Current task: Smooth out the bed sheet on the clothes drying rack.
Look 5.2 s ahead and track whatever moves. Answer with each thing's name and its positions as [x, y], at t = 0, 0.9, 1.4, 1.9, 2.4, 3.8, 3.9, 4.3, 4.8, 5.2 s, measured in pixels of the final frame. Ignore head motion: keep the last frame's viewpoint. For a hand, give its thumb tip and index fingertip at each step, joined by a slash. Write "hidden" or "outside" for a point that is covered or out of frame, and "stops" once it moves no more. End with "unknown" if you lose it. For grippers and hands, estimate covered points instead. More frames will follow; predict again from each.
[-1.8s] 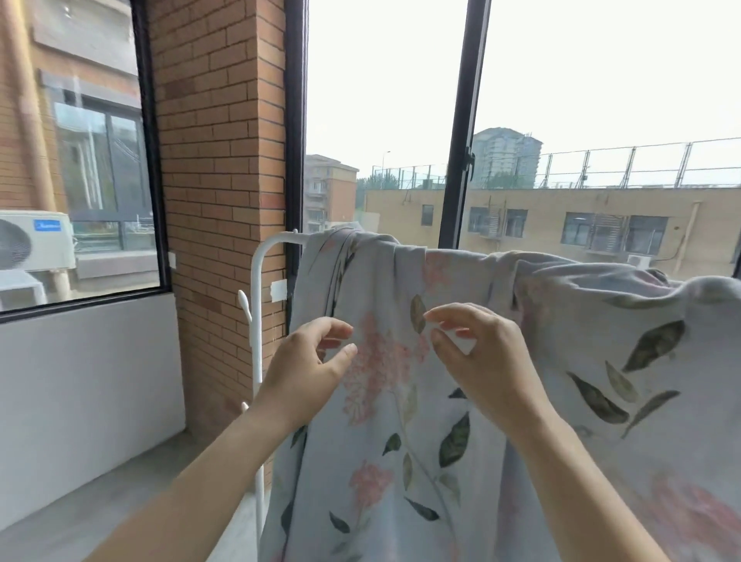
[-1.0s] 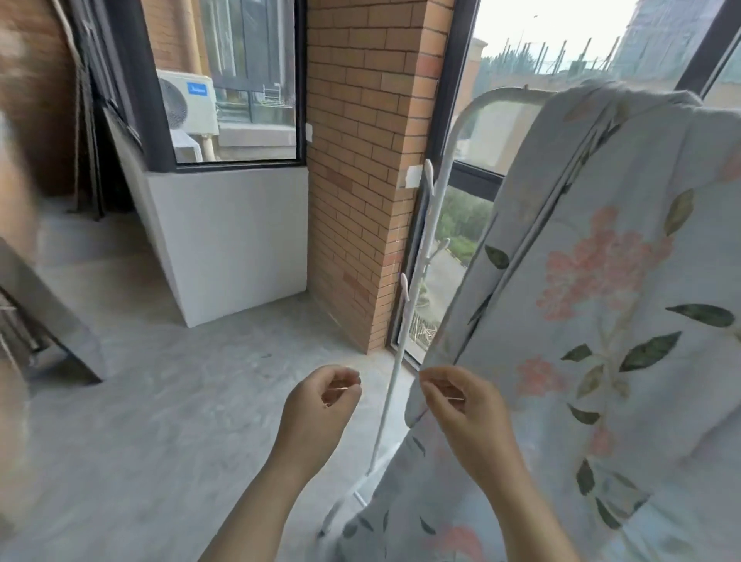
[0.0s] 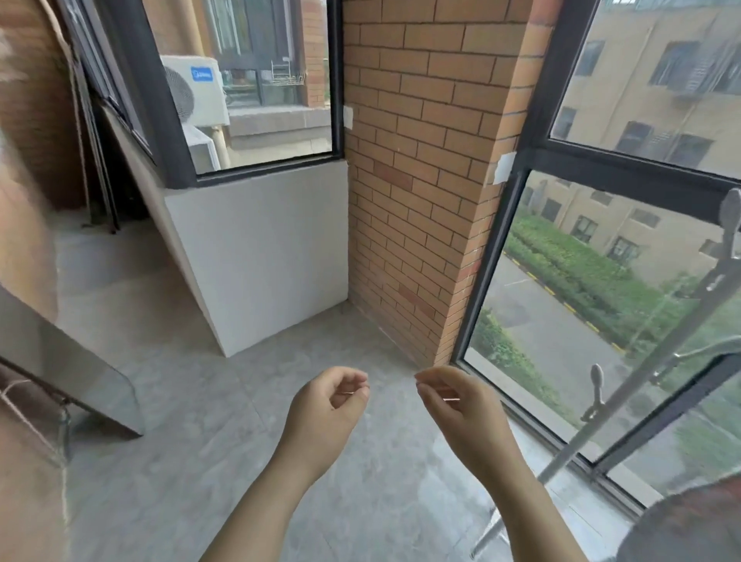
left hand: [366, 386]/[370, 379] [392, 238]/[395, 236] [470, 225]/[474, 222] [575, 234]/[581, 234] [712, 277]/[722, 278] outside outside outside outside outside
right hand: [423, 388]/[413, 381] [420, 254]/[415, 248] [501, 242]/[499, 238] [601, 258]/[600, 249] outside outside outside outside outside outside

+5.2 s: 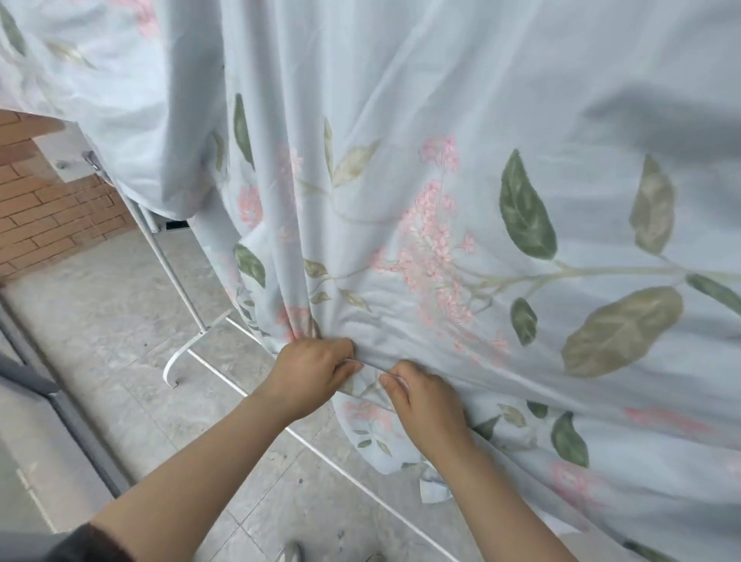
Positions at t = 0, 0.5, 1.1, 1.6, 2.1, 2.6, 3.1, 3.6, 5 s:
light blue floral bed sheet: [428, 209] [414, 240] [432, 267] [428, 275] [436, 281] [443, 300] [439, 309] [444, 317] [453, 339]
left hand: [355, 362]/[338, 367] [386, 377]/[376, 380] [391, 358]/[380, 360] [381, 361]/[373, 357] [393, 372]/[384, 370] [395, 386]/[385, 384] [393, 397]/[384, 395] [396, 404]/[386, 407] [393, 406]/[388, 411]
right hand: [383, 371]/[394, 384] [407, 390]/[419, 405] [411, 368]/[417, 379] [397, 368]/[406, 370] [408, 385]/[415, 388] [410, 396]/[417, 399] [408, 407]/[414, 407] [410, 413]/[416, 417] [405, 423]/[422, 413]

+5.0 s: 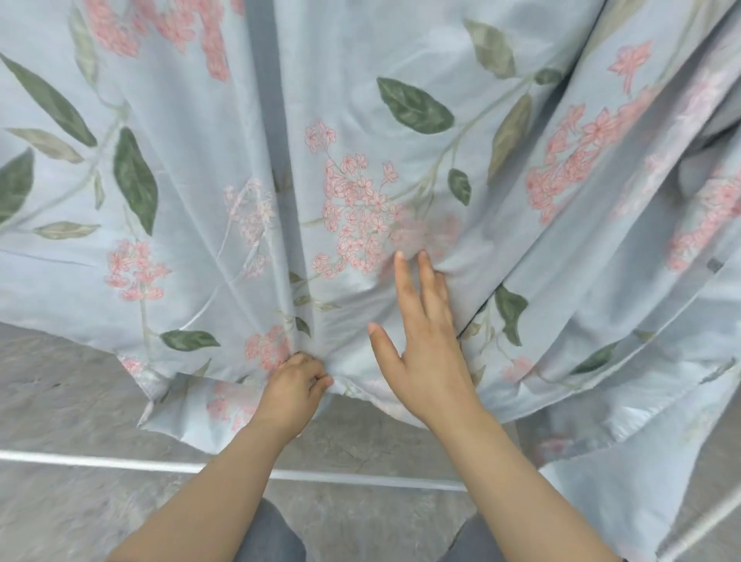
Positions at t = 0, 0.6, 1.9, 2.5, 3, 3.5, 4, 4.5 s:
light blue floral bed sheet: [382, 185] [378, 206] [444, 53] stops
left hand: [328, 377]/[323, 388] [336, 341]/[331, 346] [339, 114]/[373, 185] unknown
right hand: [373, 323]/[403, 253] [378, 317]/[397, 270] unknown

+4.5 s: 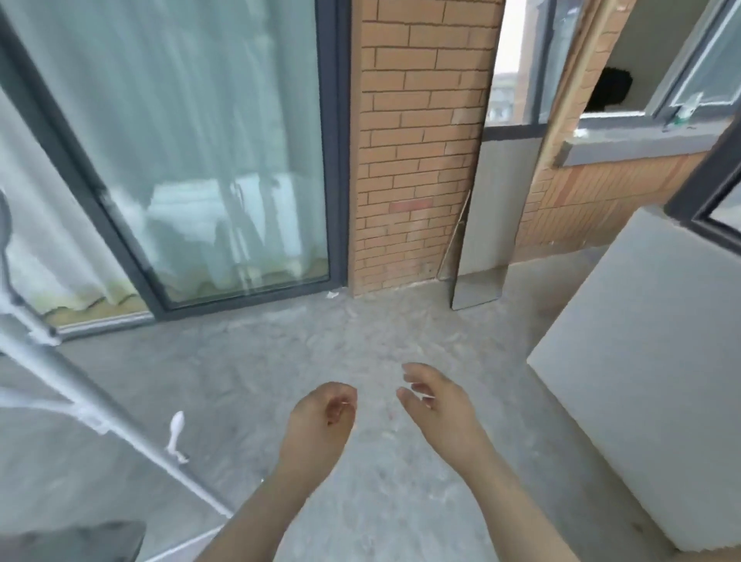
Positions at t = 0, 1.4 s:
left hand: [348, 404]/[361, 404] [243, 346]/[243, 335]
right hand: [398, 388]/[399, 365] [241, 315]/[220, 311]

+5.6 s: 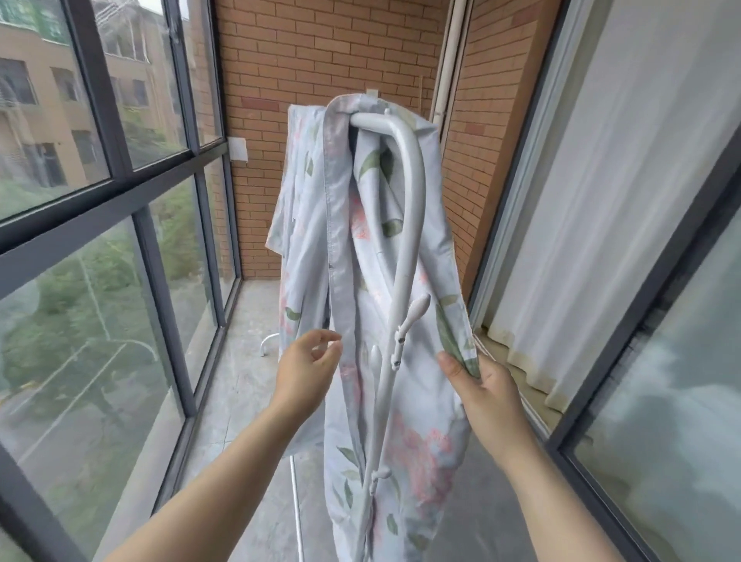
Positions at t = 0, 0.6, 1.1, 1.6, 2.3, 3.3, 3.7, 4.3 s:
light blue floral bed sheet: [370, 307] [362, 296] [343, 295] [349, 313] [364, 377] [332, 414] [332, 486] [327, 440]
left hand: [335, 340]/[341, 336] [335, 321]/[330, 317] [256, 421]/[248, 427] [270, 475]/[278, 471] outside [319, 545]/outside outside [319, 551]/outside
right hand: [444, 352]/[448, 368] [447, 358]/[452, 390] [443, 366]/[466, 391] [440, 396]/[445, 406] [457, 485]/[462, 502] [382, 503]/[388, 480] [380, 535]/[380, 513] [364, 513]/[364, 502]

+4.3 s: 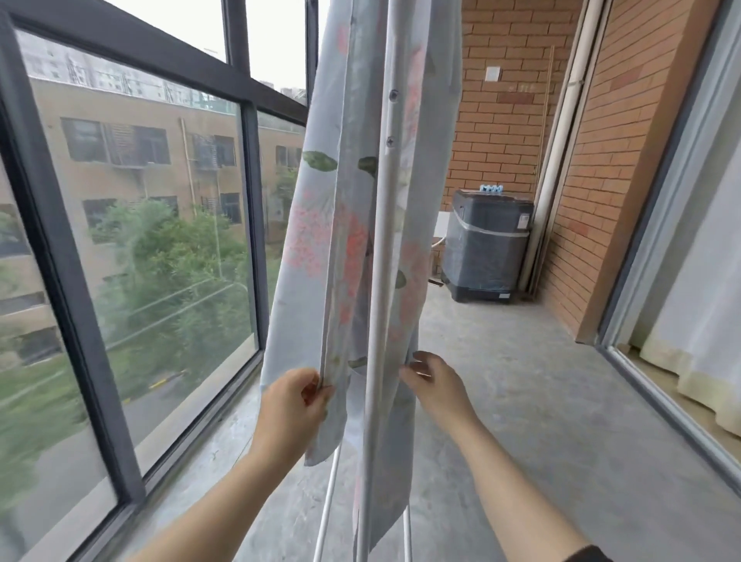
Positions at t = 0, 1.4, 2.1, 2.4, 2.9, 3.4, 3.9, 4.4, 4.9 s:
light blue floral bed sheet: [359, 220] [392, 257] [402, 286] [390, 308] [408, 331] [381, 356] [380, 369] [372, 404] [379, 408]
left hand: [322, 389]/[305, 405] [348, 417]/[341, 434] [315, 484]/[315, 501] [308, 505]/[308, 527] [309, 560]/outside outside outside outside outside
right hand: [401, 365]/[406, 356] [403, 387]/[405, 406] [447, 433]/[444, 443] [441, 482]/[439, 473] outside outside outside outside outside

